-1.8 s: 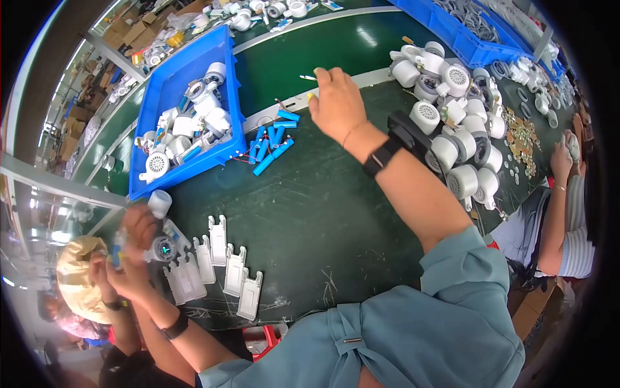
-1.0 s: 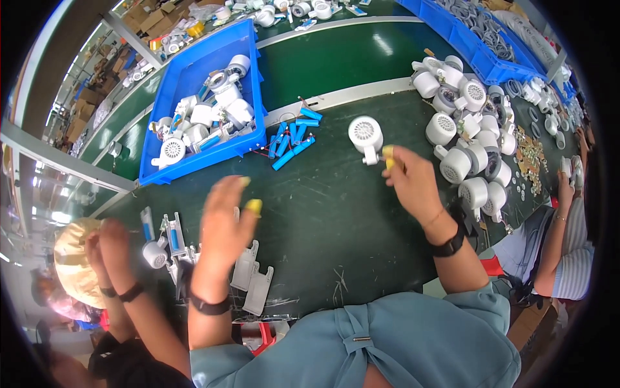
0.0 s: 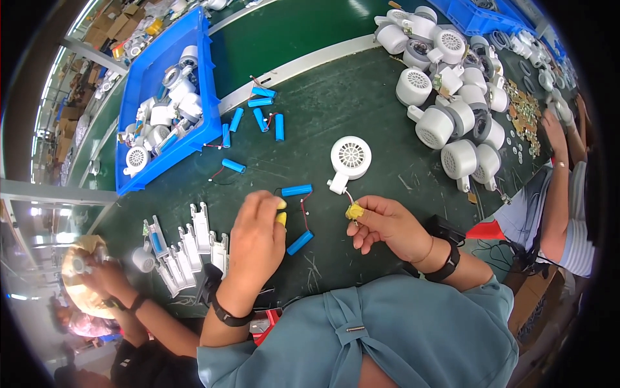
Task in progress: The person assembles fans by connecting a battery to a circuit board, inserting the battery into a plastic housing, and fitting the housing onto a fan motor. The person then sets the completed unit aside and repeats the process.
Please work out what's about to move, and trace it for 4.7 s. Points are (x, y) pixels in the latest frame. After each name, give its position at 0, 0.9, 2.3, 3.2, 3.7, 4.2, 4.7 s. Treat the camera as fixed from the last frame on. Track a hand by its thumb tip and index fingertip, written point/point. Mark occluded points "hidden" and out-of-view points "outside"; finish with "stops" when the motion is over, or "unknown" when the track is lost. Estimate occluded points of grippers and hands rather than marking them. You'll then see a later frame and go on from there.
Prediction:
white fan head with circuit board: (351, 157) (350, 158) (348, 179) stops
blue battery with wires: (300, 242) hidden hidden hidden hidden (306, 257) (301, 267)
white plastic housing: (219, 254) (219, 254) (219, 254) (219, 254) (219, 254) (219, 254) (279, 268)
left hand: (277, 222)/(277, 204) (311, 252)/(316, 240) (324, 246)/(328, 238) (334, 244)/(332, 231) (336, 241)/(333, 232) (236, 287)/(215, 278) (277, 290)/(251, 277)
right hand: (356, 211)/(349, 218) (355, 217)/(346, 223) (348, 243)/(342, 248) (346, 245)/(348, 243) (344, 248)/(351, 244) (332, 260)/(320, 239) (328, 263)/(317, 257)

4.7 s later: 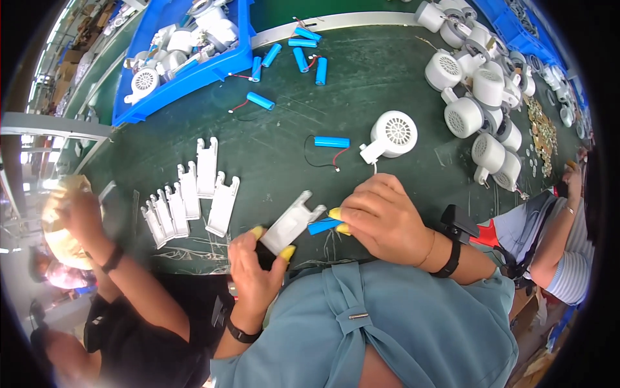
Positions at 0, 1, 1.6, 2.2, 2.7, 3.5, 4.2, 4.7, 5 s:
white fan head with circuit board: (394, 134) (394, 134) (389, 147) (124, 154) (121, 123) (121, 123) hidden hidden hidden
blue battery with wires: (325, 225) (326, 221) (336, 207) hidden hidden (124, 158) hidden hidden hidden
white plastic housing: (292, 224) (342, 215) (358, 207) hidden hidden (127, 162) hidden hidden hidden
white fan head with circuit board: hidden outside outside outside outside outside (352, 112) (348, 137) (348, 137)
blue battery with wires: (331, 142) (331, 142) (331, 142) (331, 142) (331, 142) (331, 142) (326, 153) hidden hidden
left hand: (281, 251)/(257, 231) (336, 235)/(329, 194) (360, 205)/(355, 186) (111, 152)/(111, 146) (160, 155)/(153, 140) (315, 189)/(327, 162) (327, 189)/(336, 175) (325, 212)/(327, 196) (326, 214)/(323, 201)
right hand: (353, 225)/(345, 216) (402, 182)/(398, 166) (421, 173)/(419, 154) (410, 174)/(404, 159) (342, 94)/(329, 73) outside/(352, 5) (375, 157)/(363, 168) (352, 202)/(339, 212) (349, 203)/(338, 214)

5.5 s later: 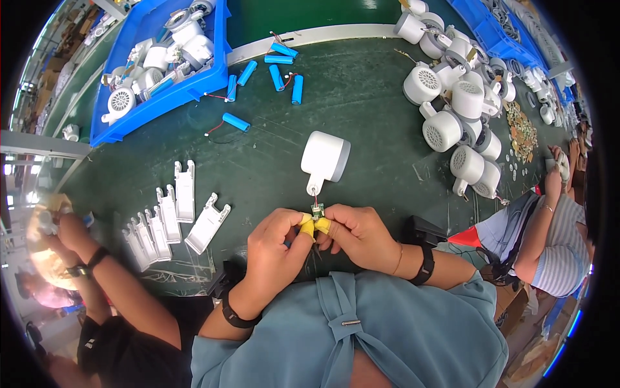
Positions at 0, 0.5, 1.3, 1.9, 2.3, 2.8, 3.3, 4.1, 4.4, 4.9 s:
white fan head with circuit board: (325, 157) (324, 157) (323, 157) (326, 157) (326, 157) (326, 157) (326, 157) (322, 171) (333, 189) (100, 176)
blue battery with wires: hidden (309, 253) (311, 249) (320, 229) (317, 237) (300, 240) (288, 244) (295, 236) (321, 241) (180, 215)
white plastic housing: (207, 225) (207, 225) (207, 225) (207, 225) (215, 227) (287, 235) (286, 242) (303, 232) (324, 238) (189, 213)
left hand: (303, 231)/(302, 220) (306, 233)/(311, 221) (308, 220)/(305, 213) (211, 245)/(197, 233) (215, 263)/(202, 252) (273, 261)/(254, 237) (283, 259)/(266, 231) (309, 240)/(313, 223) (304, 254)/(304, 226) (98, 184)/(91, 180)
right hand: (325, 226)/(317, 230) (328, 224)/(322, 223) (314, 230)/(324, 228) (334, 228)/(342, 209) (326, 234)/(315, 226) (323, 241)/(315, 234) (313, 241)/(302, 237) (359, 185)/(358, 153) (352, 187)/(347, 160) (345, 191)/(344, 166)

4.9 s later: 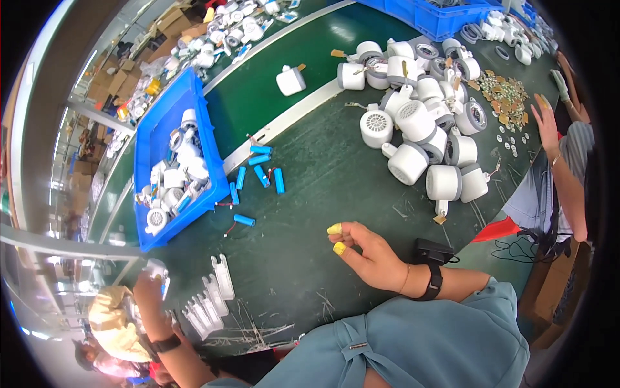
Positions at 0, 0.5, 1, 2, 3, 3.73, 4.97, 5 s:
blue battery with wires: (221, 293) (163, 285) (163, 285) (163, 285) (163, 285) (163, 285) hidden hidden
white plastic housing: (222, 291) (165, 283) stops
white fan head with circuit board: (291, 81) (285, 82) (289, 170) (342, 204) (341, 208) (339, 217) (341, 209) (341, 209)
blue battery with wires: (244, 220) hidden hidden (246, 217) (335, 272) (324, 262) (322, 257) (323, 257)
left hand: (155, 278)/(149, 275) (294, 100)/(267, 76) (268, 163)/(281, 157) (229, 239)/(224, 230) (319, 267)/(323, 256) (337, 275)/(335, 270) (326, 271)/(326, 264) (327, 272)/(327, 264)
right hand: (338, 249)/(332, 230) (336, 245)/(332, 229) (351, 241)/(353, 206) (355, 257)/(344, 260) (353, 265)/(348, 271) (354, 267)/(352, 280) (347, 270)/(348, 279) (348, 269)/(349, 275)

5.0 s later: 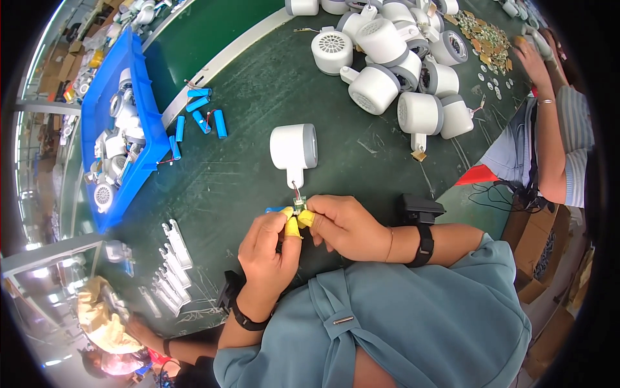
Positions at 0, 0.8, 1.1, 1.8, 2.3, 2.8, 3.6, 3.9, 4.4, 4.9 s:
white fan head with circuit board: (294, 147) (296, 152) (295, 155) (294, 155) (291, 146) (291, 146) (291, 146) (291, 150) (125, 244) (115, 246)
blue battery with wires: (275, 210) (293, 199) (302, 197) (304, 205) (304, 205) (283, 234) (254, 224) (266, 227) hidden hidden
white plastic housing: (177, 244) (177, 244) (177, 244) (177, 244) (177, 244) (275, 235) (264, 226) (248, 226) hidden hidden
left hand: (287, 225)/(285, 216) (292, 229)/(289, 214) (297, 225)/(295, 212) (287, 247)/(286, 227) (194, 262)/(181, 257) (272, 258)/(246, 240) (263, 246)/(242, 216) (277, 218)/(260, 191) (125, 261)/(118, 251) (178, 174)/(175, 156)
right hand: (311, 220)/(313, 227) (311, 223)/(316, 221) (306, 232)/(315, 226) (321, 224)/(329, 219) (319, 226)/(315, 198) (322, 228)/(304, 218) (329, 210)/(323, 199) (329, 207)/(324, 197) (336, 203)/(329, 197) (348, 207)/(340, 197)

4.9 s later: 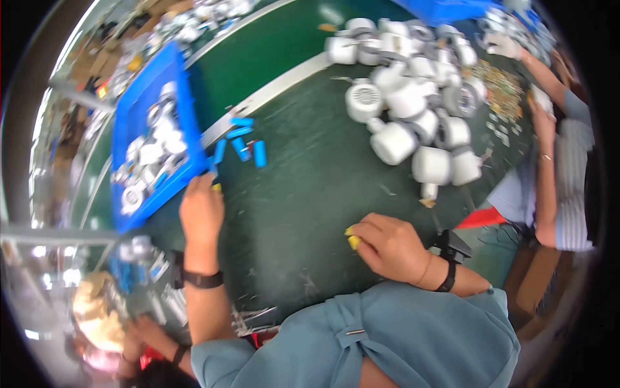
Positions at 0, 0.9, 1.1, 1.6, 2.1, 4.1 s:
white fan head with circuit board: (431, 166) (388, 194) (370, 199) (367, 201) (360, 210) (368, 194)
blue battery with wires: (220, 151) (274, 233) (283, 234) (289, 245) (290, 238) (313, 248)
left hand: (213, 191)/(213, 174) (284, 261)/(289, 250) (301, 260)/(307, 247) (321, 262)/(322, 248) (320, 262)/(323, 252) (222, 275)/(211, 266)
right hand: (366, 239)/(360, 230) (365, 228)/(346, 226) (348, 239)/(333, 241) (346, 254)/(337, 258) (346, 260)/(343, 263) (340, 272)/(352, 253)

